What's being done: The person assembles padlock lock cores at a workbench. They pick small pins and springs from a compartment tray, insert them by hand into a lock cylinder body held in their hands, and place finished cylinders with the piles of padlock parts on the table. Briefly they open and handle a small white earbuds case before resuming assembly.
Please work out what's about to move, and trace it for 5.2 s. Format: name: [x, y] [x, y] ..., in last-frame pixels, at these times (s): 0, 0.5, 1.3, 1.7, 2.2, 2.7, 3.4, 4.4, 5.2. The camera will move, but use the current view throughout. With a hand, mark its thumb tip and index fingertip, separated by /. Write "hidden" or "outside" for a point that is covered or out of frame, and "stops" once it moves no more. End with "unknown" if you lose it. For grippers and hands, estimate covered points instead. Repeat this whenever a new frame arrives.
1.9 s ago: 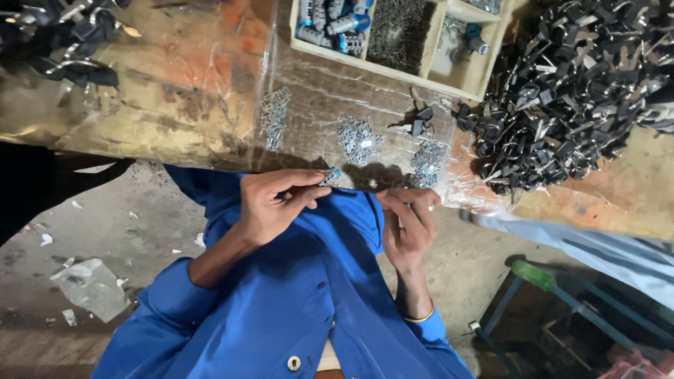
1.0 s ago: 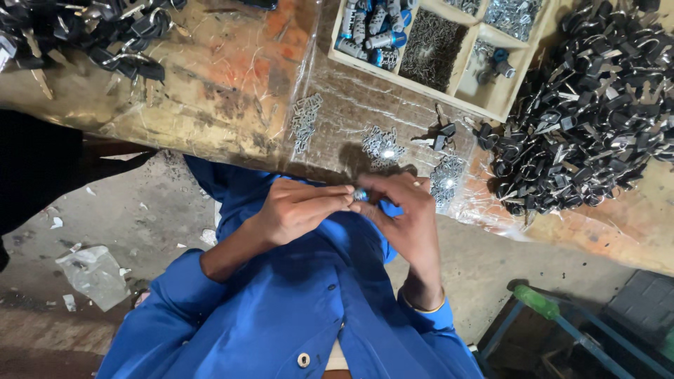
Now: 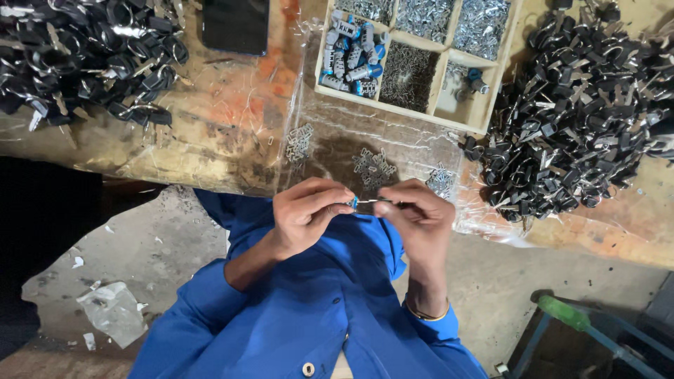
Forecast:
silver lock cylinder with blue cap: [351, 203] [459, 202] hidden hidden hidden hidden hidden hidden hidden
black-headed key set: [388, 202] [444, 209] hidden hidden hidden hidden hidden hidden hidden
silver lock cylinder with blue cap: hidden hidden hidden hidden outside [584, 48] outside outside outside
black-headed key set: hidden hidden [618, 196] [630, 213] [546, 167] [539, 134] [529, 88] stops
left hand: [346, 203]/[346, 192] [455, 208]/[457, 196] [636, 218]/[650, 199] [641, 105]/[656, 98] outside [571, 62]/[582, 37] outside outside outside
right hand: [378, 207]/[384, 193] [467, 212]/[477, 200] outside outside [650, 171]/[669, 153] [570, 81]/[574, 73] outside outside outside

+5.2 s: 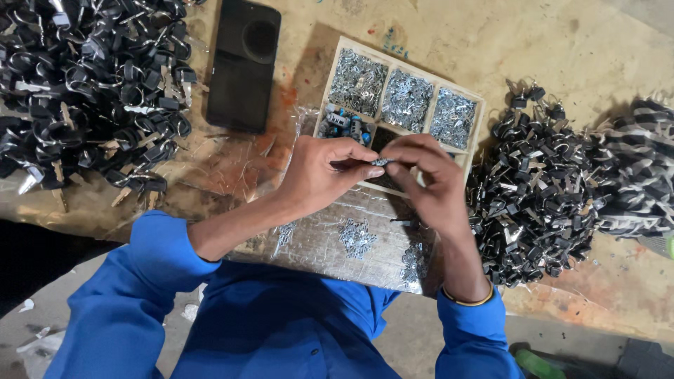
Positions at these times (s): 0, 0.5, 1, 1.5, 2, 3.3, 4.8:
right hand: [391, 164]/[389, 153] [406, 148]/[416, 149] [386, 165]/[380, 156] [386, 167]/[385, 154] [394, 160]/[392, 154] [389, 159]/[384, 145] [383, 164]/[379, 149]

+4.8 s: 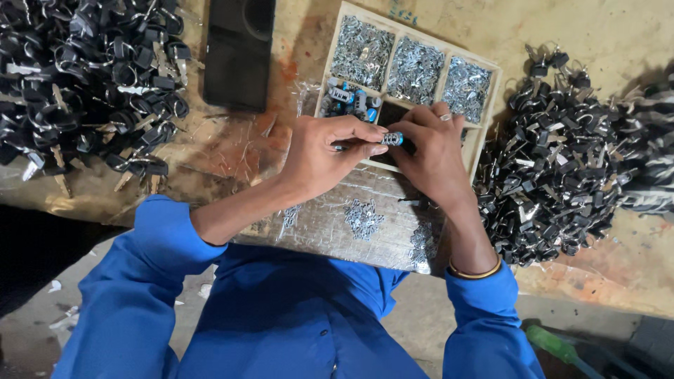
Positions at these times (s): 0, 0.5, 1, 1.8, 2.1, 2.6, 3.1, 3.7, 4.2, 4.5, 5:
silver lock cylinder with blue cap: [391, 139] [396, 137] [386, 131] [380, 133] [382, 133] [377, 137] [377, 139] [376, 148] [370, 168] [337, 208] [310, 279]
left hand: [379, 146]/[379, 134] [382, 143]/[383, 133] [377, 137]/[380, 126] [372, 140]/[375, 129] [373, 140]/[378, 130] [367, 143]/[370, 134] [369, 145]/[372, 136] [365, 155]/[365, 143] [362, 170]/[359, 160] [327, 214]/[324, 205] [304, 290]/[304, 277]
right hand: [395, 147]/[391, 131] [411, 130]/[416, 123] [400, 130]/[402, 121] [395, 142]/[389, 123] [392, 140]/[389, 120] [389, 139]/[390, 129] [386, 140]/[385, 128] [408, 143]/[409, 122] [373, 256]/[381, 245] [343, 291]/[346, 282] [332, 292]/[331, 286]

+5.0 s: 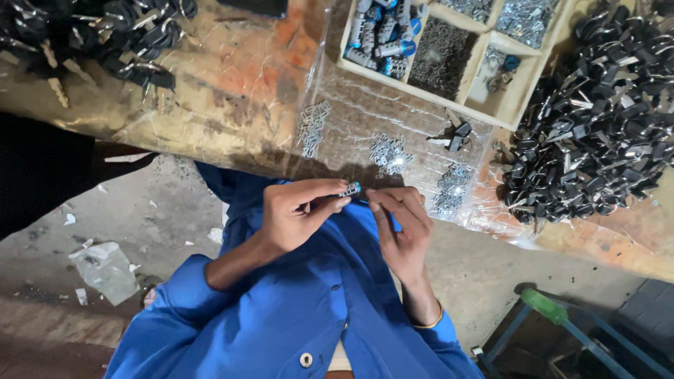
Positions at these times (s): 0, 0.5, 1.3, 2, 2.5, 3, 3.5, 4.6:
silver lock cylinder with blue cap: [350, 189] [331, 191] [290, 181] [284, 181] [273, 179] [206, 156] [319, 187] [371, 206]
left hand: [342, 201]/[343, 186] [318, 201]/[323, 192] [280, 192]/[279, 181] [278, 193]/[276, 179] [268, 193]/[264, 181] [204, 174]/[190, 160] [309, 199]/[309, 187] [360, 214]/[361, 204]
right hand: [373, 206]/[374, 197] [338, 200]/[342, 192] [313, 195]/[314, 182] [295, 190]/[306, 179] [283, 191]/[287, 180] [231, 185]/[233, 158] [367, 182]/[374, 178] [424, 208]/[435, 193]

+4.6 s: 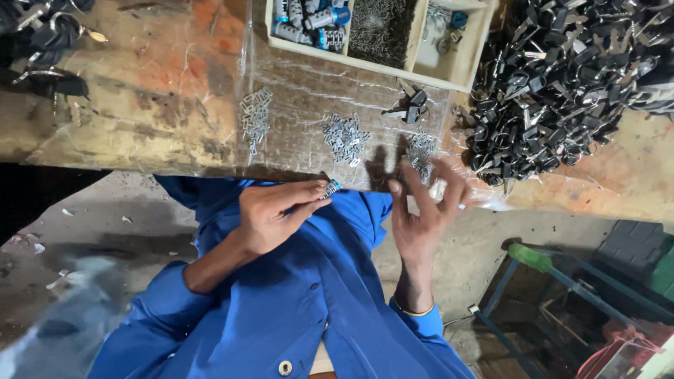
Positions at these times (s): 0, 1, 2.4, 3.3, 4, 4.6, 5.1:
silver lock cylinder with blue cap: [330, 189] [328, 185] [332, 190] [316, 183] [250, 166] [295, 179] [318, 203]
black-headed key set: [414, 105] [414, 105] [414, 105] [414, 105] [414, 105] [414, 105] [436, 121]
left hand: [320, 200]/[318, 189] [321, 197]/[317, 182] [324, 202]/[321, 190] [306, 196]/[304, 188] [248, 182]/[236, 167] [287, 195]/[287, 187] [321, 211]/[316, 191]
right hand: [385, 183]/[393, 166] [352, 189]/[358, 186] [372, 200]/[375, 187] [323, 197]/[329, 191] [283, 190]/[284, 183] [298, 193]/[312, 169] [406, 133]/[422, 115]

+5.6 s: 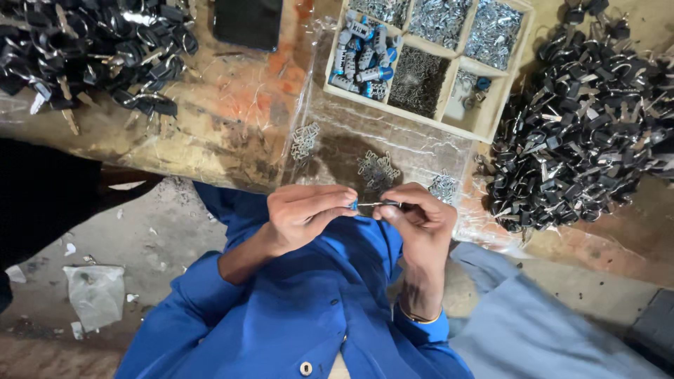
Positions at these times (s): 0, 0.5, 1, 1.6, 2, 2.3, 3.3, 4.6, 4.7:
silver lock cylinder with blue cap: [351, 205] [384, 318] hidden hidden hidden hidden hidden hidden hidden
black-headed key set: hidden hidden hidden [511, 195] [502, 203] [494, 198] [428, 124] stops
silver lock cylinder with blue cap: hidden hidden hidden hidden hidden hidden [394, 29] outside outside
left hand: [351, 210]/[349, 194] [350, 241]/[349, 221] [358, 202]/[356, 190] [374, 94]/[384, 82] [378, 91]/[381, 77] [364, 87]/[368, 80] [390, 39]/[389, 20] outside outside
right hand: [383, 211]/[389, 196] [426, 206]/[433, 203] [501, 206]/[527, 182] [510, 183]/[519, 175] [505, 179]/[513, 182] [493, 172]/[503, 187] [408, 62]/[416, 49] outside outside

